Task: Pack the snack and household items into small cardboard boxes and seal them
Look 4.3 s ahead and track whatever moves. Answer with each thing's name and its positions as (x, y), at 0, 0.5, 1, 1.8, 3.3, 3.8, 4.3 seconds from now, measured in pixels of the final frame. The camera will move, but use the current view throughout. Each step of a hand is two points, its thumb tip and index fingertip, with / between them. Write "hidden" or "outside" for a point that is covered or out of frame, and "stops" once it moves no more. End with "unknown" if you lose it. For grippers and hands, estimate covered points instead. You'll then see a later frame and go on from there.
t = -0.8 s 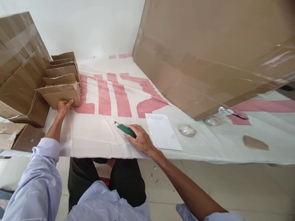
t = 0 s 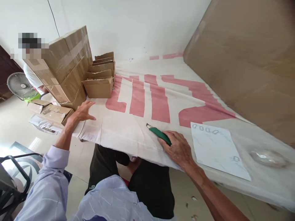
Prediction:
small taped cardboard box with torn patch: (57, 115) (64, 116) (80, 118) (110, 120) (137, 126) (126, 128) (127, 130)
left hand: (95, 120)/(96, 103) (58, 126)/(66, 108) (82, 123)/(85, 105) (97, 130)/(93, 106) (124, 147)/(110, 120) (126, 146)/(114, 120) (127, 146)/(118, 119)
right hand: (160, 138)/(159, 133) (159, 136)/(158, 132) (159, 136)/(158, 131) (160, 135)/(159, 130) (175, 129)/(171, 125) (122, 131)/(117, 133) (115, 136)/(122, 134)

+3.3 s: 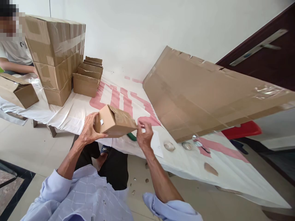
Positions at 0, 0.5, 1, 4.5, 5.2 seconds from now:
small taped cardboard box with torn patch: (115, 122) (109, 121) (109, 123) hidden (91, 115)
left hand: (107, 135)/(98, 112) (108, 134)/(102, 112) (109, 134)/(106, 112) unknown
right hand: (139, 125)/(136, 122) (113, 119)/(109, 120) (102, 125)/(108, 124) (155, 135)/(151, 131) (159, 136)/(157, 134)

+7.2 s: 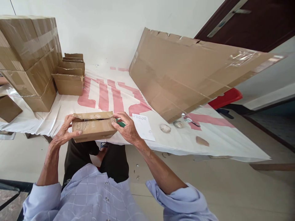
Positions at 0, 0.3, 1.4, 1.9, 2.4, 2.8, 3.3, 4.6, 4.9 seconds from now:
green utility knife: (120, 123) (120, 123) (135, 113) (127, 112) (133, 114) (124, 123) stops
right hand: (113, 122)/(111, 117) (114, 121)/(113, 116) (141, 109)/(148, 118) (128, 109)/(135, 115) (136, 115)/(140, 119) (124, 121)/(124, 122) (113, 121)/(109, 118) (100, 123)/(97, 121) (96, 123)/(91, 122)

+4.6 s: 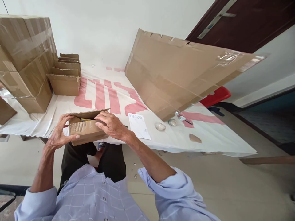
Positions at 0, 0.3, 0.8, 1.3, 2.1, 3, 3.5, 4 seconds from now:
left hand: (80, 135)/(75, 118) (81, 136)/(76, 119) (81, 137)/(77, 121) (80, 137)/(76, 123) (77, 132)/(77, 120) (79, 134)/(77, 123) stops
right hand: (96, 123)/(92, 122) (92, 123)/(87, 123) (98, 117)/(94, 112) (93, 117)/(93, 120) (93, 111)/(94, 113) (95, 115)/(94, 116) (94, 118)/(93, 119) (95, 112)/(94, 115)

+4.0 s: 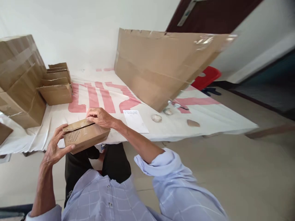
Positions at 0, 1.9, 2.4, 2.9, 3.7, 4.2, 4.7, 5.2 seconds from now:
small taped cardboard box with torn patch: (86, 134) hidden (93, 133) (79, 141) (72, 143) (73, 143) (74, 144) (78, 141)
right hand: (87, 118)/(87, 122) (156, 114)/(154, 116) (155, 117)/(155, 117) (154, 118)/(155, 118) (104, 127)/(99, 123) (102, 125)/(99, 127) (100, 124)/(101, 127) (100, 123)/(101, 124)

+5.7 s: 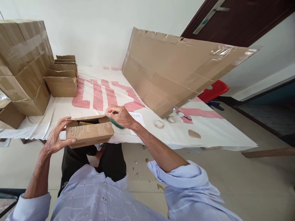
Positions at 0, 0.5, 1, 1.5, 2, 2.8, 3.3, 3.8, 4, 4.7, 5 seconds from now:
small taped cardboard box with torn patch: (89, 131) (85, 129) (83, 134) (80, 132) (80, 100) (83, 104) stops
yellow snack box: hidden (84, 124) (88, 130) (84, 118) (105, 106) (86, 122) (87, 102) (88, 117) (88, 116) (90, 93) (90, 88)
left hand: (76, 139)/(74, 122) (77, 141)/(72, 117) (77, 145)/(72, 119) (75, 140)/(68, 116) (75, 108)/(68, 90) (82, 126)/(79, 122) (79, 110)/(81, 109) (84, 120)/(84, 122) (84, 120)/(84, 122) (82, 103)/(83, 99) (81, 99)/(82, 93)
right hand: (105, 114)/(107, 117) (93, 133)/(93, 128) (92, 142)/(92, 142) (93, 123)/(91, 114) (108, 106)/(107, 102) (108, 115)/(106, 108) (100, 107)/(97, 97) (97, 120)/(95, 114) (97, 119)/(94, 114) (105, 99)/(99, 89) (107, 95)/(101, 83)

